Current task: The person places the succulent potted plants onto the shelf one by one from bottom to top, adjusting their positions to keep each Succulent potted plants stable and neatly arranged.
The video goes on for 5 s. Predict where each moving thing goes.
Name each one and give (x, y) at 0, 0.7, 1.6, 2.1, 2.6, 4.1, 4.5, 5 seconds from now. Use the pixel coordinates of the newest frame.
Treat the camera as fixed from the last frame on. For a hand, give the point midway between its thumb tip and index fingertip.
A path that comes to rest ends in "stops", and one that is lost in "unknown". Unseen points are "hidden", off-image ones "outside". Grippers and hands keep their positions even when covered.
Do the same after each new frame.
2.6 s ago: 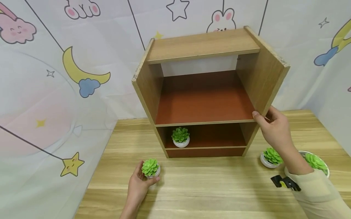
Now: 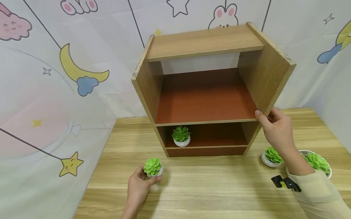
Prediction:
small succulent in round white pot: (154, 168) (161, 165) (169, 163) (176, 162) (179, 159) (190, 156) (193, 155) (200, 152)
left hand: (154, 170) (161, 167) (168, 165) (175, 164) (178, 161) (189, 158) (192, 156) (198, 154)

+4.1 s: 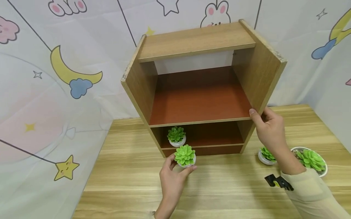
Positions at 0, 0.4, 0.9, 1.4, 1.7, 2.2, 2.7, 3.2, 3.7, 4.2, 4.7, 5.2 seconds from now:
small succulent in round white pot: (185, 156) (188, 155) (195, 152) (199, 150) (202, 148) (205, 146) (209, 143) (211, 138) (212, 136) (211, 135) stops
left hand: (185, 158) (187, 156) (193, 154) (198, 152) (200, 150) (203, 148) (207, 145) (209, 141) (209, 139) (209, 138) (209, 136) unknown

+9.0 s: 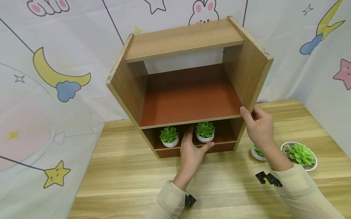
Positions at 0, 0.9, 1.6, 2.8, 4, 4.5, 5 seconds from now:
left hand: (200, 132) (199, 141) (202, 151) (184, 165) (134, 136) (132, 122) (136, 116)

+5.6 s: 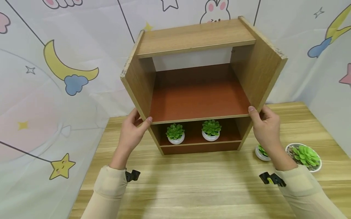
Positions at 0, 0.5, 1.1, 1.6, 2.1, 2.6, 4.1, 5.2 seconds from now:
right hand: (245, 105) (245, 105) (245, 103) (256, 115) (259, 121) (257, 125) (295, 132) (316, 146)

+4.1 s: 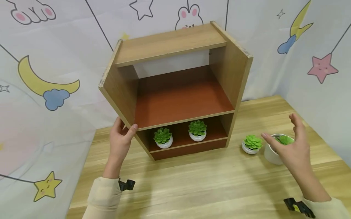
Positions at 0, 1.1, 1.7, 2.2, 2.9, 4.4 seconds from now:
right hand: (273, 124) (293, 135) (294, 145) (291, 149) (289, 149) (281, 150)

